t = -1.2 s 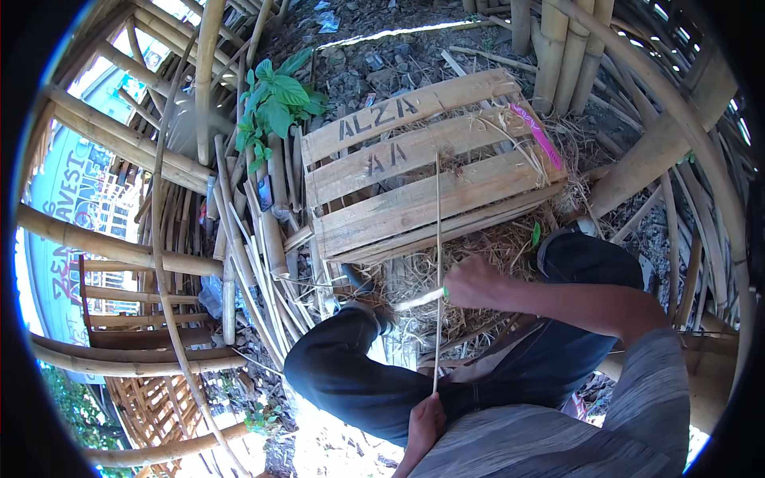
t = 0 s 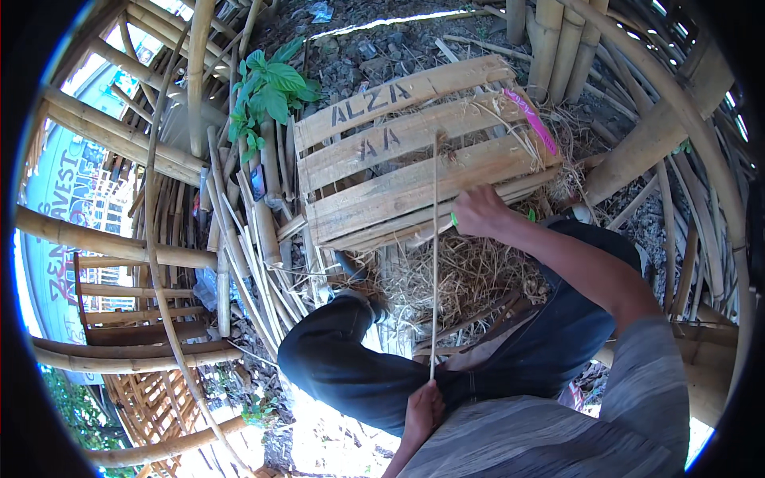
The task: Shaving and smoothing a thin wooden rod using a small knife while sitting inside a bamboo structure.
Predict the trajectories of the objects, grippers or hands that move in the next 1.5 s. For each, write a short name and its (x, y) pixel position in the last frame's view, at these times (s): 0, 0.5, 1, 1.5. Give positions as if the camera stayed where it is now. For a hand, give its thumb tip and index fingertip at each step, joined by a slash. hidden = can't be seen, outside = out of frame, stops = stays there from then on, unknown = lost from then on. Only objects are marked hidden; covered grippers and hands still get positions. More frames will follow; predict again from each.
thin wooden rod: (435, 259) (433, 259) (420, 262) (376, 255)
small green-handled knife: (441, 223) (436, 233) (422, 253) (418, 235)
left hand: (428, 380)/(428, 398) (429, 374)/(429, 394) (415, 354)/(422, 373) (375, 339)/(397, 359)
right hand: (460, 234)/(467, 234) (457, 233)/(464, 229) (443, 257)/(454, 249) (440, 240)/(448, 233)

